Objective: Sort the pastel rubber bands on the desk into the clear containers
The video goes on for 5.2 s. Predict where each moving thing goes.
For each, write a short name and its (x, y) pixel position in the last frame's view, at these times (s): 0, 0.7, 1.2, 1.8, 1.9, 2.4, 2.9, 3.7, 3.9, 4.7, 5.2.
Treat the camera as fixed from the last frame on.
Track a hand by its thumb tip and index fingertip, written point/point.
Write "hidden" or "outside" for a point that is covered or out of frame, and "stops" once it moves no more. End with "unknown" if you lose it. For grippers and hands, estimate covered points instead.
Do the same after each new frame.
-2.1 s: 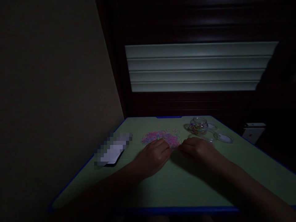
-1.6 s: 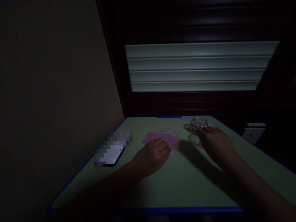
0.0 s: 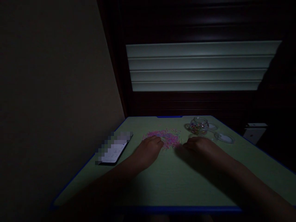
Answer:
small pastel rubber band: hidden hidden hidden hidden hidden (177, 147) (177, 147) (184, 143) hidden hidden hidden
left hand: (160, 146)/(162, 149) (165, 150)/(163, 152) (164, 149)/(162, 153) (165, 150)/(163, 153) (165, 150)/(163, 153) (170, 152)/(169, 154) (172, 155)/(170, 156) (170, 154)/(169, 155) stops
right hand: (189, 148)/(189, 154) (191, 148)/(190, 153) (190, 148)/(190, 153) (188, 148)/(188, 153) (187, 148)/(188, 153) (186, 149)/(183, 152) (184, 151)/(181, 153) (189, 145)/(188, 148) (195, 138)/(194, 141) (216, 133)/(215, 137) unknown

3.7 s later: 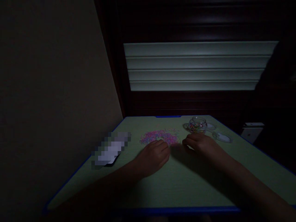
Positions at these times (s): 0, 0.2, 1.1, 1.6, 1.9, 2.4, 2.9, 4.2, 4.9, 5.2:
left hand: (169, 154)/(168, 155) (168, 154)/(167, 155) (168, 154)/(167, 156) (168, 155)/(167, 156) (168, 154)/(167, 155) (166, 152)/(165, 153) (160, 147)/(160, 149) (160, 152)/(163, 153) (159, 152)/(161, 154) (160, 147)/(163, 149)
right hand: (188, 144)/(186, 148) (193, 138)/(192, 141) (215, 133)/(213, 136) unknown

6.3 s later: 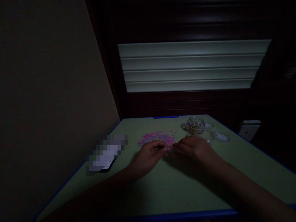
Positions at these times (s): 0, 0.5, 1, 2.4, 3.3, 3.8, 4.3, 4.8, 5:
left hand: (169, 149)/(170, 149) (170, 149)/(170, 150) (168, 149)/(169, 151) (160, 151)/(163, 152) (160, 152)/(162, 155) (161, 153)/(160, 156) (161, 152)/(159, 155) (158, 151)/(158, 155) (157, 151)/(157, 155)
right hand: (175, 154)/(174, 150) (179, 151)/(175, 150) (180, 151)/(177, 152) (208, 136)/(207, 137) (186, 149)/(184, 152) stops

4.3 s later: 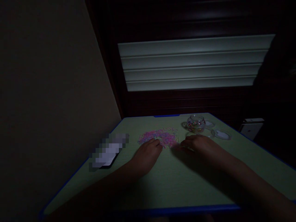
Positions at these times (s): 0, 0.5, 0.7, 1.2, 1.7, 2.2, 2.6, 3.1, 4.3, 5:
left hand: (161, 150)/(160, 153) (158, 149)/(159, 152) (158, 149)/(158, 153) (156, 146)/(157, 149) (160, 147)/(159, 150) (168, 154)/(168, 155) stops
right hand: (184, 148)/(183, 151) (184, 148)/(183, 151) (184, 148)/(184, 151) (184, 148)/(183, 151) (183, 147)/(182, 150) (178, 156)/(179, 155) (181, 151)/(179, 155) (182, 150)/(181, 153) (213, 132)/(212, 135) (212, 133)/(211, 135)

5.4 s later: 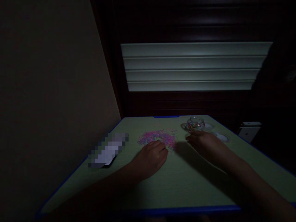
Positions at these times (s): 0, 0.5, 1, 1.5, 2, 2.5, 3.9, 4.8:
right hand: (192, 141)/(191, 145) (189, 148)/(187, 152) (187, 148)/(187, 153) (185, 148)/(186, 153) (185, 149)/(186, 154) (185, 149)/(186, 154) (180, 150)/(179, 153) (181, 150)/(180, 154)

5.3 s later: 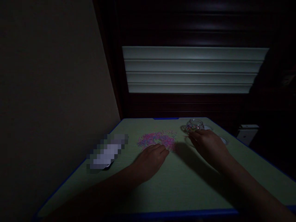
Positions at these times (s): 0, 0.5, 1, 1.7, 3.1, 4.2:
left hand: (165, 156)/(166, 157) (164, 157)/(166, 157) (165, 157)/(166, 158) (160, 150)/(161, 153) (151, 150)/(151, 153) (164, 150)/(166, 151)
right hand: (193, 138)/(191, 139) (211, 134)/(210, 138) (212, 137)/(209, 140) (183, 151)/(181, 154) (185, 149)/(184, 154) (182, 149)/(179, 150)

